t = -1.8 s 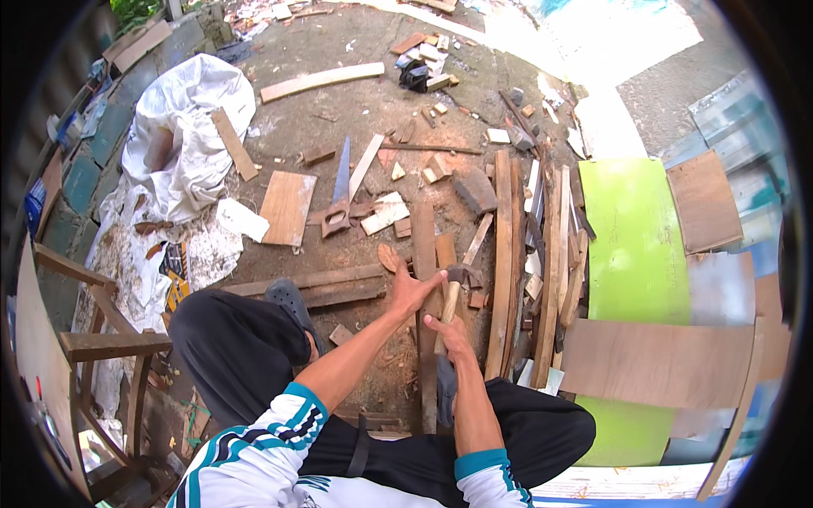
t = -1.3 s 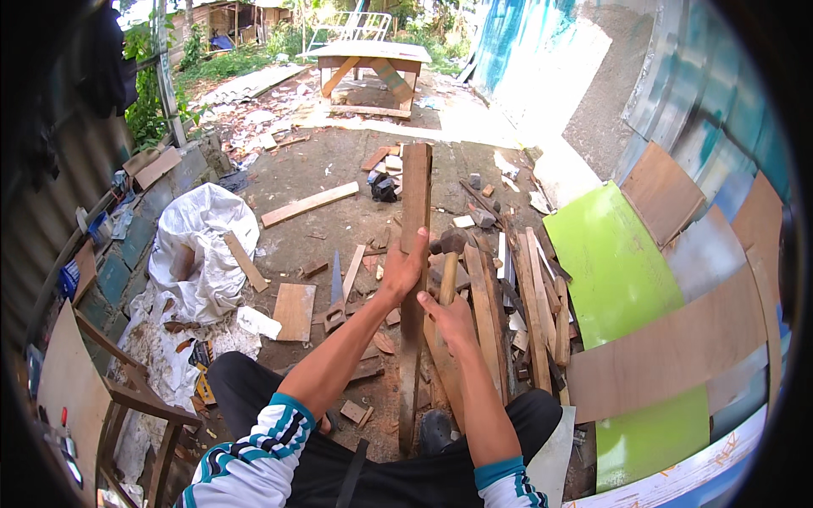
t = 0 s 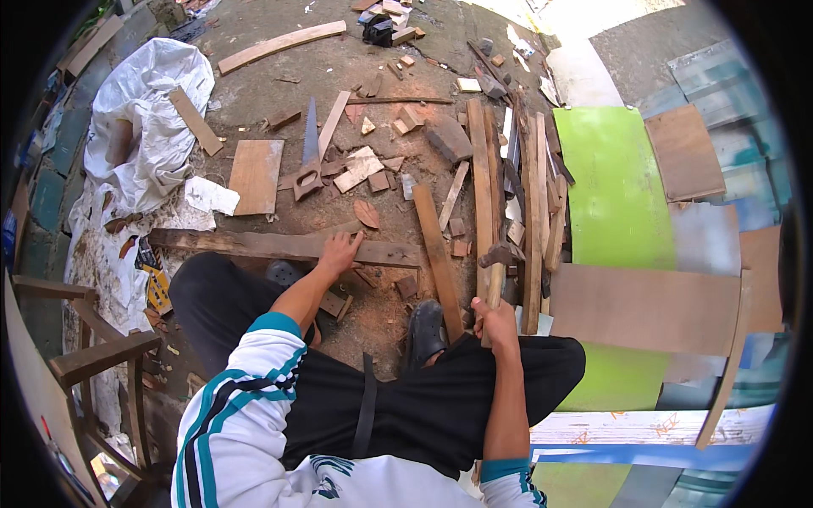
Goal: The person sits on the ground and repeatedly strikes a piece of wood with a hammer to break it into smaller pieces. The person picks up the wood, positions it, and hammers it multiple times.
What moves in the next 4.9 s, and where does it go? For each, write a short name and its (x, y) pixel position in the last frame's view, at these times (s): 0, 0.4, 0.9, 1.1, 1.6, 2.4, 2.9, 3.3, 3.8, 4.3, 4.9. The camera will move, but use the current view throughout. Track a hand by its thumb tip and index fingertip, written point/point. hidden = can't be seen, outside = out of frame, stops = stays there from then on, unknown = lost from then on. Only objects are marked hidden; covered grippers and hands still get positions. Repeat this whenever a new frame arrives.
claw hammer with wooden handle: (494, 286) (461, 287) (441, 263) (452, 262) (450, 251) (392, 227) (378, 230) (385, 237) (390, 268) (504, 279) (486, 283)
long dark wooden beam: (290, 246) (291, 231) (282, 238) (296, 244) (226, 185) (243, 150) (251, 147) (251, 150) (240, 149) (282, 219) (303, 199)
left hand: (366, 267)/(359, 237) (313, 224)/(299, 223) (256, 218)/(242, 238) (270, 226)/(257, 239) (205, 152)/(213, 159) (279, 146)/(268, 145) (304, 157)/(293, 151) (302, 162)/(293, 157) (256, 131)/(243, 131) (209, 187)/(220, 182) (215, 212)/(235, 218)
right hand: (478, 300)/(479, 308) (447, 305)/(450, 312) (427, 281)/(431, 292) (438, 279)/(441, 290) (433, 268)/(438, 280) (378, 240)/(385, 253) (368, 248)/(374, 254) (374, 255)/(377, 266) (377, 283)/(379, 293) (489, 289)/(488, 306) (470, 292)/(470, 305)

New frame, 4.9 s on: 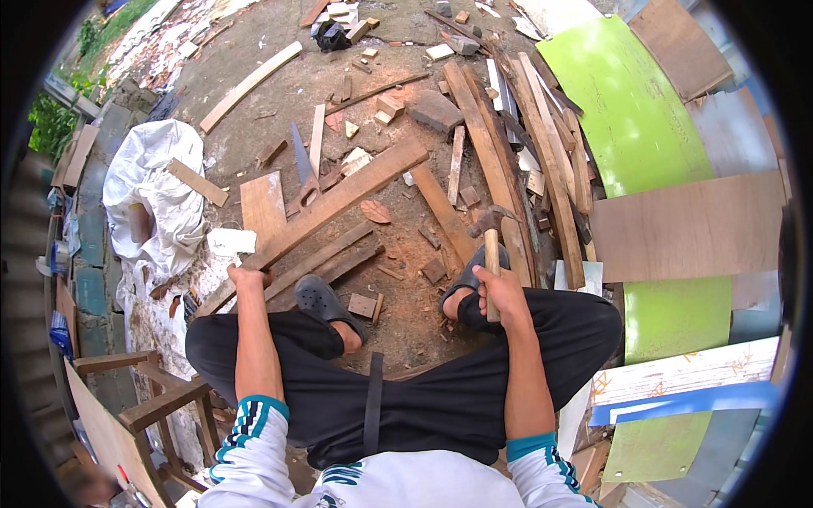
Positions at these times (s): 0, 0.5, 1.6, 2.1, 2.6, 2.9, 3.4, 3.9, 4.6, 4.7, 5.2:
claw hammer with wooden handle: (492, 254) (476, 244) (488, 262) (469, 252) (470, 254) (466, 256) (470, 247) (474, 253) (481, 265) (477, 266) (440, 234)
long dark wooden beam: (305, 224) (307, 251) (312, 239) (315, 242) (322, 245) (316, 251) (318, 264) (325, 274) (322, 254) stops
left hand: (229, 262)/(251, 261) (243, 277)/(258, 272) (344, 225)/(324, 212) (344, 227)/(327, 225) (352, 232)/(331, 231) (350, 245)/(331, 236) (363, 274)/(340, 241) (367, 291)/(354, 256) (363, 256)/(340, 234) (361, 256)/(338, 233) (366, 269)/(346, 237)
right hand: (477, 268)/(481, 282) (464, 257)/(467, 273) (473, 274)/(476, 290) (458, 267)/(464, 281) (459, 266)/(464, 284) (454, 270)/(460, 289) (457, 259)/(461, 279) (461, 266)/(465, 286) (469, 276)/(475, 295) (464, 277)/(471, 295) (424, 246)/(427, 257)

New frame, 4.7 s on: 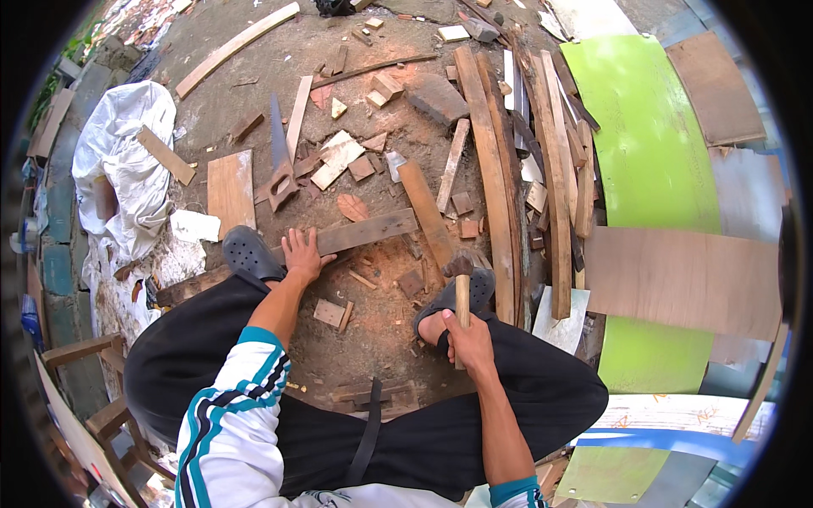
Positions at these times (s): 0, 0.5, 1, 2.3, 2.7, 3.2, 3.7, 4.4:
claw hammer with wooden handle: (462, 300) (426, 249) (422, 248) (414, 271) (423, 273) (417, 278) (412, 297) (430, 292)
left hand: (335, 256)/(312, 227) (338, 272)/(320, 231) (340, 266)/(322, 231) (332, 279)/(322, 234) (331, 280)/(323, 234) (335, 278)/(324, 232) (334, 278)/(324, 230) (324, 282)/(317, 230)
right hand: (446, 310)/(451, 331) (406, 261)/(408, 274) (407, 264)/(413, 272) (407, 283)/(414, 288) (406, 275)/(409, 283) (408, 290)/(413, 302) (404, 312)/(408, 323) (412, 304)/(419, 310)

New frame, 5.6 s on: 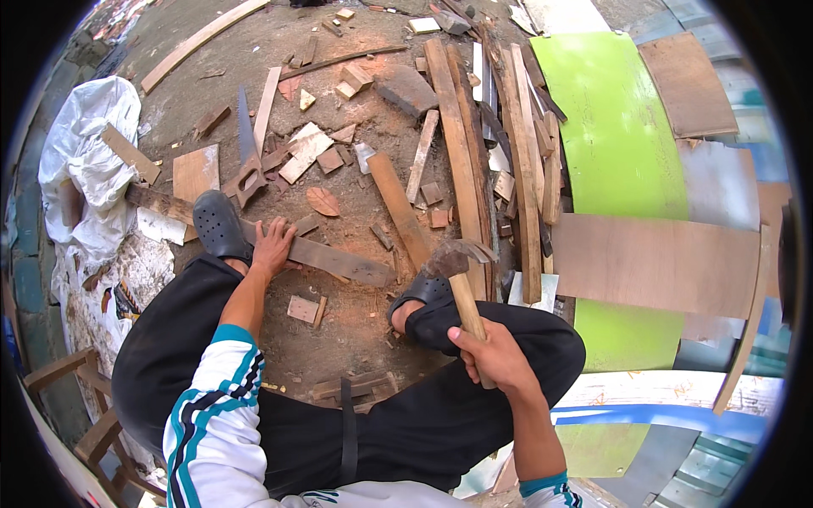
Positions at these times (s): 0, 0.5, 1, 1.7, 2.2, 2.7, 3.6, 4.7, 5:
claw hammer with wooden handle: (464, 302) (472, 294) (490, 306) (508, 293) (488, 314) (469, 344) (469, 335) (448, 346) (427, 334)
long dark wooden beam: (260, 236) (263, 237) (261, 238) (202, 42) (109, 158) (251, 242) (349, 285) (356, 306) (356, 306)
left hand: (298, 269)/(294, 226) (307, 275)/(305, 234) (310, 272)/(318, 238) (199, 33)/outside unknown
right hand: (453, 331)/(459, 345) (454, 321)/(457, 342) (475, 321)/(475, 341) (495, 302)/(487, 319) (471, 333)/(468, 342) (456, 364)/(462, 374) (456, 359)/(464, 373) (442, 372)/(460, 379) (423, 364)/(446, 367)

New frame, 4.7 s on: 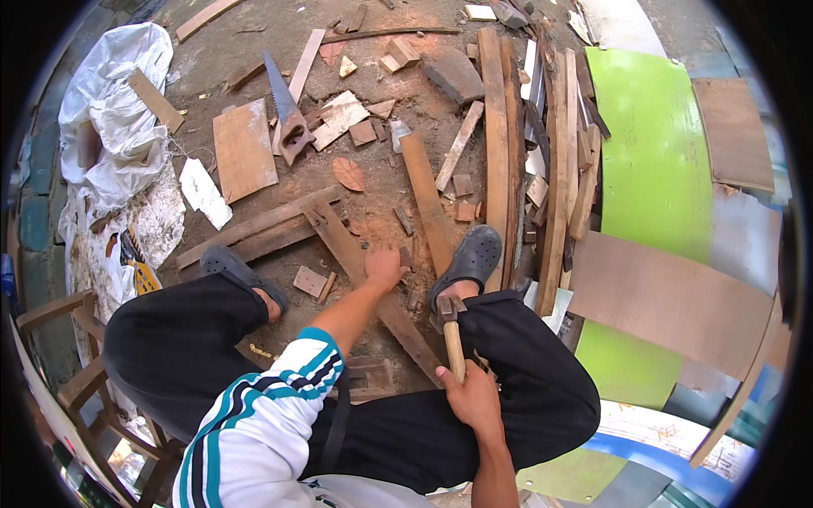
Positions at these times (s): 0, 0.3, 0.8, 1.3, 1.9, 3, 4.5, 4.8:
claw hammer with wooden handle: (453, 343) (435, 327) (393, 323) (347, 239) (314, 222) (325, 213) (308, 225) (316, 242)
small dark square wood block: (401, 258) (402, 254) (355, 244) (342, 233) (346, 236) (341, 237) stops
left hand: (402, 267)/(394, 249) (406, 266)/(397, 245) (356, 243)/(346, 236) (339, 230)/(336, 225) (339, 231)/(338, 226) (334, 233)/(333, 229) (323, 227)/(332, 228) (315, 229)/(331, 228)
right hand: (443, 368)/(458, 379) (426, 357)/(448, 364) (392, 347)/(399, 335) (350, 228)/(364, 233) (291, 204)/(305, 210) (300, 179)/(312, 185) (306, 198)/(309, 218) (323, 228)/(324, 245)

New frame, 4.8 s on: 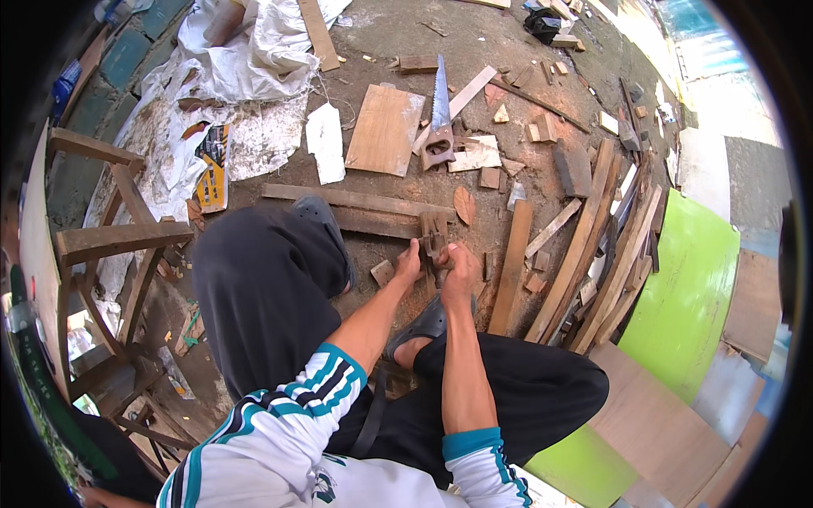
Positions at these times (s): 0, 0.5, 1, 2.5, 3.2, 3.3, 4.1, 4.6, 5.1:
claw hammer with wooden handle: (440, 258) (438, 286) (486, 315) (497, 332) (478, 339) (470, 337) (466, 314) (469, 325) (474, 309)
long dark wooden beam: (428, 292) (428, 292) (428, 292) (428, 292) (428, 292) (442, 304) (440, 306) (441, 306) (455, 308)
small dark square wood block: (429, 263) (486, 285) stops
left hand: (413, 241)/(422, 246) (414, 239)/(426, 249) (410, 246)/(420, 257) (476, 216)/(470, 220) (420, 276)/(430, 255) (427, 294)/(435, 280) (442, 262)/(420, 261) (442, 266)/(412, 263) (455, 265)/(426, 256)
right hand: (454, 251)/(444, 264) (459, 298)/(448, 308) (524, 321)/(511, 331) (515, 329)/(501, 339) (497, 334)/(483, 344) (495, 334)/(480, 344) (479, 319)/(471, 315) (467, 343)/(465, 345) (465, 332)/(472, 323)

